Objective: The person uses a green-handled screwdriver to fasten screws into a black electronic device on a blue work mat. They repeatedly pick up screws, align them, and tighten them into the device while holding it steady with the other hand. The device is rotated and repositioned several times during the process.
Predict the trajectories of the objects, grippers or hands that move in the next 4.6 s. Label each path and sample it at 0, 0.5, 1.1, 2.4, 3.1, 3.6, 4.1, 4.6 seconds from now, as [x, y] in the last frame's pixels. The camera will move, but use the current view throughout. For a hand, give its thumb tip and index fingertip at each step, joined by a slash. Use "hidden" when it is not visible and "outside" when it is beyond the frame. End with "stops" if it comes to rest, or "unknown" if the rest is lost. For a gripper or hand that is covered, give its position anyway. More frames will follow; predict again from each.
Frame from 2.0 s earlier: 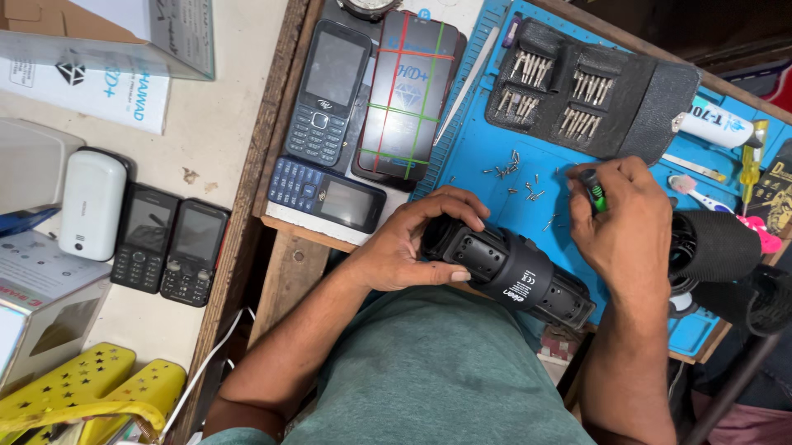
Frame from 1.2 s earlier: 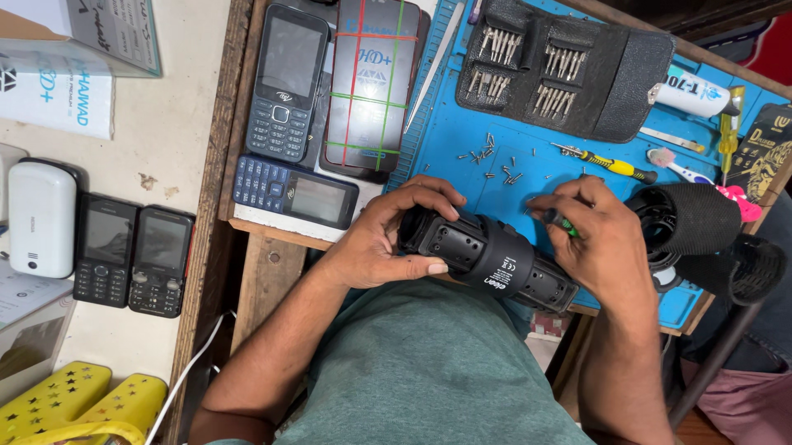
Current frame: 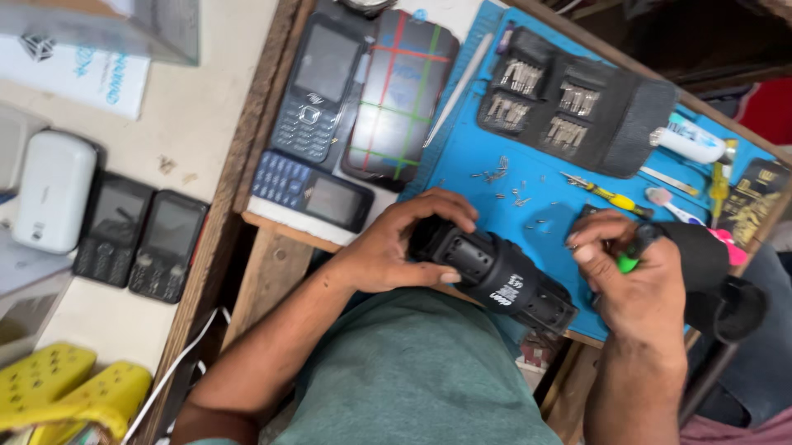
black cylindrical electronic device: [497, 274] [479, 272] [476, 271] [485, 273] [481, 271] [483, 272] [493, 271] [499, 272]
green-handled screwdriver: [630, 257] [539, 266] [529, 277] [650, 235] [579, 257] [568, 262] [551, 271] [561, 264]
right hand: [575, 244]/[578, 238] [493, 252]/[490, 243] [484, 257]/[481, 241] [627, 248]/[701, 239] [573, 253]/[659, 247] [557, 262]/[644, 272] [529, 281]/[635, 285] [531, 290]/[632, 270]

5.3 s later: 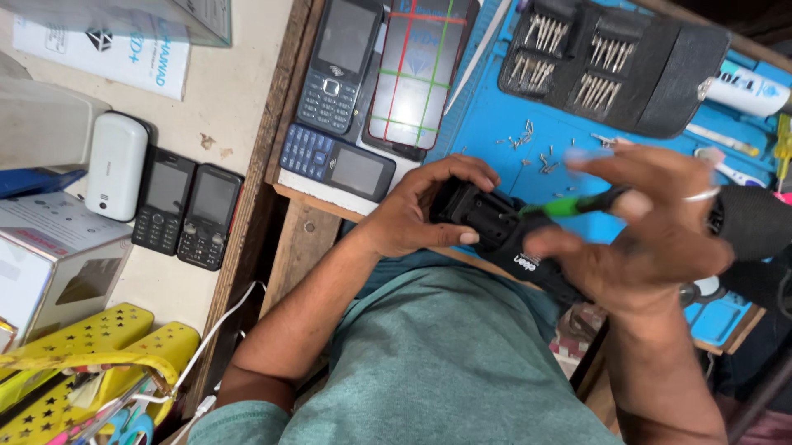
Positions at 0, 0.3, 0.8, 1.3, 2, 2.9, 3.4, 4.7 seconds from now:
black cylindrical electronic device: [515, 240] [514, 242] [515, 242] [515, 241] [514, 240] [521, 236] [520, 235] [492, 241]
green-handled screwdriver: [564, 208] [552, 229] [555, 229] [555, 229] [564, 218] [612, 205] [571, 204] [531, 221]
right hand: [536, 239]/[638, 204] [547, 223]/[689, 221] [539, 228]/[647, 211] [537, 230]/[639, 214] [550, 210]/[630, 214] [585, 204]/[596, 192] [568, 209]/[557, 189] [504, 223]/[490, 214]

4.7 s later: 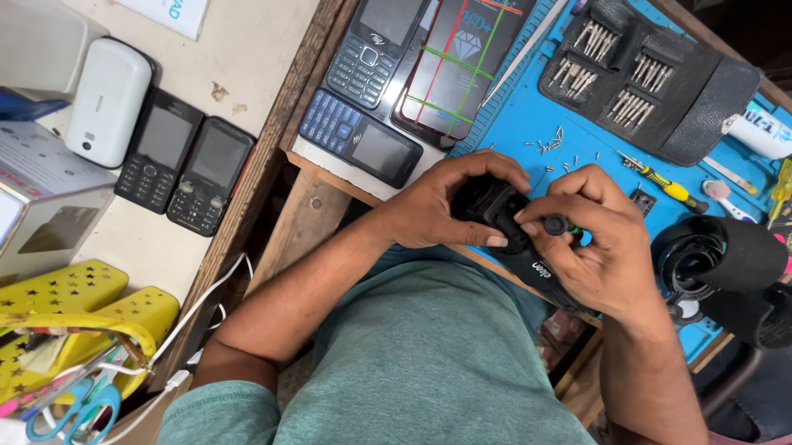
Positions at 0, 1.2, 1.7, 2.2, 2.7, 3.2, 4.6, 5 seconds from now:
green-handled screwdriver: [569, 230] [681, 221] [636, 241] [607, 234] [580, 235] [576, 234] [581, 218] [600, 203]
right hand: [538, 227]/[528, 216] [649, 231]/[696, 188] [595, 226]/[738, 249] [578, 224]/[708, 249] [545, 241]/[652, 254] [547, 233]/[655, 253] [553, 225]/[706, 221] [555, 210]/[696, 216]

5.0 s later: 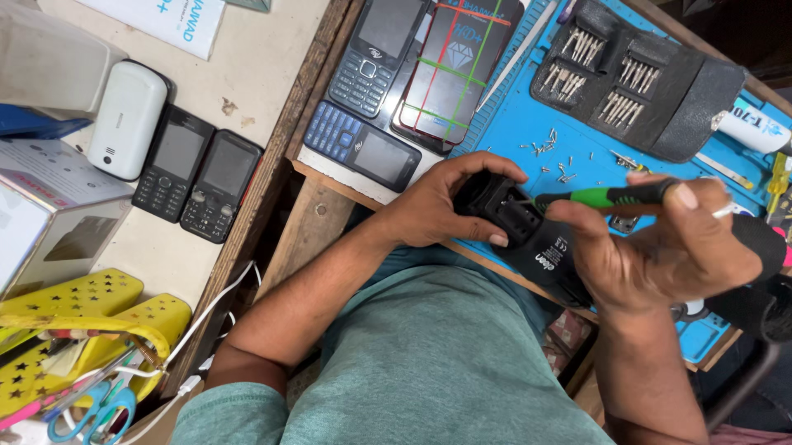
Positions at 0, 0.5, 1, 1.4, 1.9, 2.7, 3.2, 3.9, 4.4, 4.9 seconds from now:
green-handled screwdriver: [593, 198] [588, 197] [569, 216] [580, 203] [580, 200] [572, 206] [567, 215] [570, 211] [571, 209] [561, 214]
right hand: [551, 208]/[681, 205] [552, 208]/[674, 195] [540, 210]/[663, 205] [558, 214]/[668, 206] [573, 198]/[659, 202] [560, 205]/[657, 202] [570, 208]/[654, 208] [573, 200]/[651, 207] [547, 209]/[634, 202] [555, 201]/[639, 213]

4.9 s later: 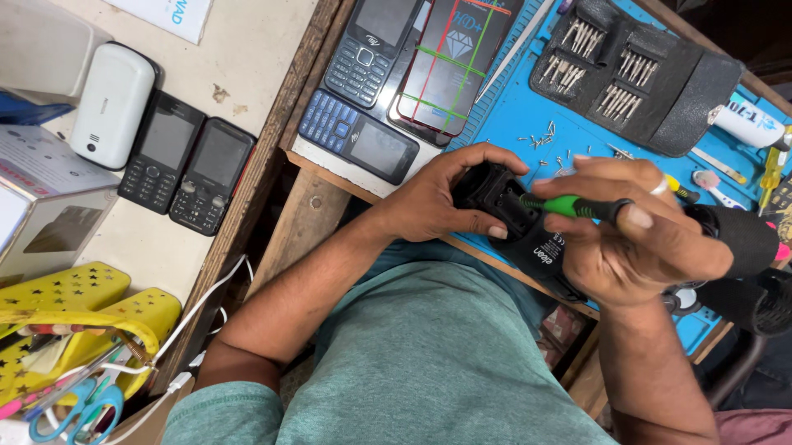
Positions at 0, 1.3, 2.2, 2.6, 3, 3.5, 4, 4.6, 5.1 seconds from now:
black cylindrical electronic device: [530, 232] [531, 238] [531, 237] [531, 238] [562, 270] [653, 356] [648, 317] [660, 318] [689, 338]
green-handled screwdriver: [564, 205] [570, 213] [575, 211] [584, 208] [768, 243] [767, 270] [747, 276] stops
left hand: [501, 236]/[524, 173] [503, 243]/[525, 176] [503, 242]/[525, 177] [503, 243]/[525, 178] [539, 316]/[580, 212] [653, 427]/[733, 341] outside outside outside/[789, 385]
right hand: [557, 192]/[645, 203] [569, 201]/[655, 209] [562, 198]/[660, 211] [550, 206]/[665, 210] [786, 251]/outside outside outside [790, 275]/outside [787, 269]/outside

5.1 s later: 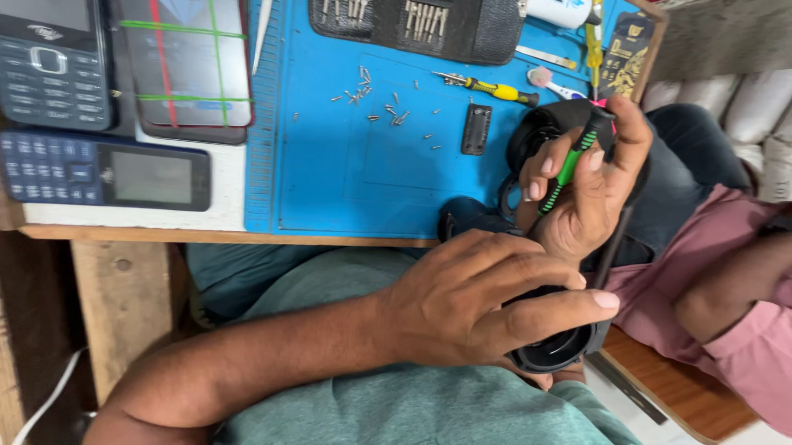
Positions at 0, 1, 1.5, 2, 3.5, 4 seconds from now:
black cylindrical electronic device: [520, 274] [371, 226] [372, 221] [366, 228] [339, 240] [330, 245]
green-handled screwdriver: [569, 167] [475, 142] [458, 146] [447, 155] [366, 207] [355, 220]
left hand: [563, 390]/[602, 301] [319, 285]/[300, 185] [321, 275]/[302, 180] [316, 258]/[304, 185] [313, 248]/[295, 151] [311, 249]/[289, 151]
right hand: [601, 153]/[614, 113] [455, 140]/[466, 123] [437, 152]/[453, 139] [445, 160]/[443, 140] [339, 222]/[333, 196] [333, 221]/[317, 201]

